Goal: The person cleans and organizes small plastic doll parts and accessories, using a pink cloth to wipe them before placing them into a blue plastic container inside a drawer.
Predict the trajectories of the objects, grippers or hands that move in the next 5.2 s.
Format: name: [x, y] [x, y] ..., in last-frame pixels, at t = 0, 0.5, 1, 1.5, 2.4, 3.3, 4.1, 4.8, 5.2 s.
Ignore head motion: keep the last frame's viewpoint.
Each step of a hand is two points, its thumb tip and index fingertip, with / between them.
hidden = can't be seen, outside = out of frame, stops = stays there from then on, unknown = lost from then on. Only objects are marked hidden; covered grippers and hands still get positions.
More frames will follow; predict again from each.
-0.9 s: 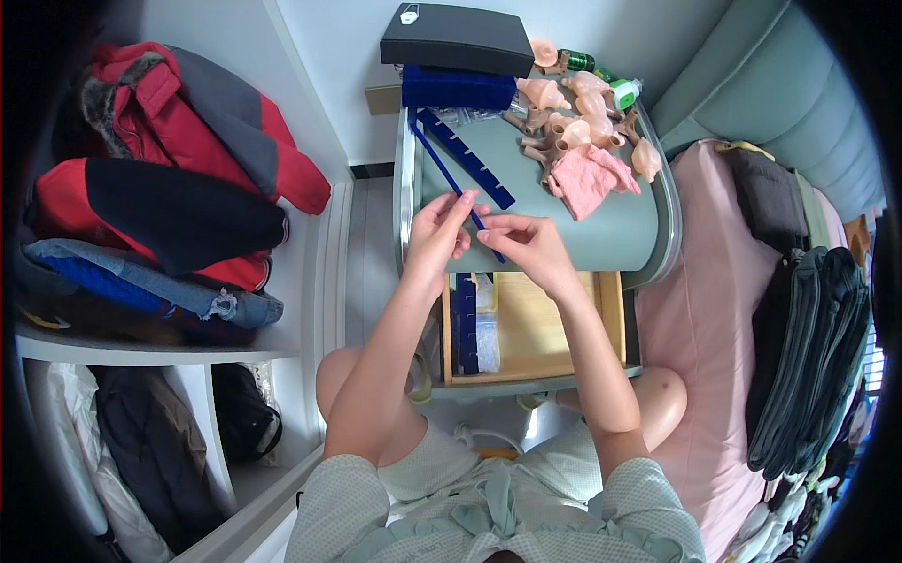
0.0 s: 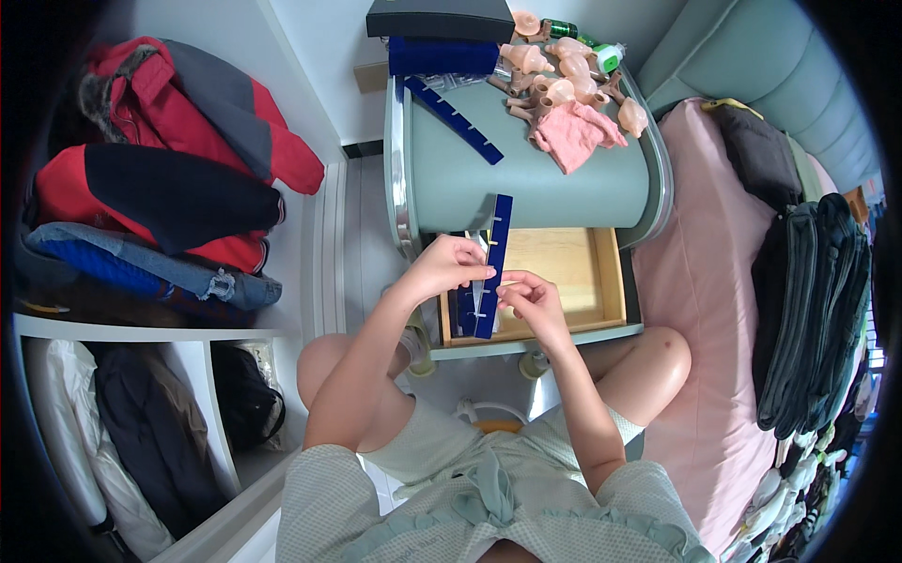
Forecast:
blue notched divider strip: [495, 265] [473, 296] [464, 292] [461, 286] stops
blue notched divider strip: [454, 120] [454, 120] [454, 120] [454, 120] [454, 120] [454, 120] [458, 124] [488, 194] [511, 244]
left hand: [495, 273]/[485, 274] [472, 296]/[468, 305] [457, 293]/[447, 302] [456, 285]/[444, 283] [452, 253]/[432, 264] [469, 175]/[456, 157] [482, 149]/[476, 151] [491, 206]/[486, 219] [514, 259]/[502, 272]
right hand: [501, 291]/[497, 280] [486, 314]/[483, 293] [474, 303]/[471, 281] [469, 293]/[470, 274] [486, 269]/[484, 252] [493, 174]/[499, 145] [495, 167]/[490, 148] [501, 261]/[502, 231] [523, 270]/[522, 252]

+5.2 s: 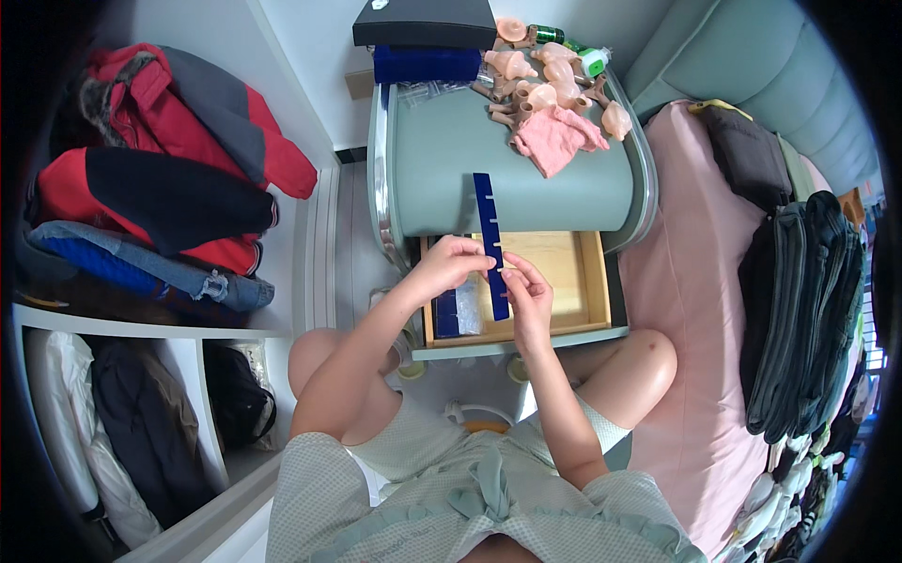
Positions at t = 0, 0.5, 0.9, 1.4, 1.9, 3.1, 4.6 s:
blue notched divider strip: [490, 246] [487, 289] [471, 283] [454, 282] [450, 283] [446, 304] [446, 304]
left hand: [494, 261]/[483, 274] [493, 302]/[487, 316] [469, 292]/[460, 306] [458, 290]/[450, 294] [455, 288]/[443, 292] [521, 218]/[515, 224] [441, 117]/[437, 98]
right hand: [504, 272]/[504, 254] [502, 310]/[496, 296] [480, 309]/[477, 289] [456, 311]/[461, 280] [456, 311]/[459, 281] [542, 228]/[542, 206] [550, 103]/[557, 80]

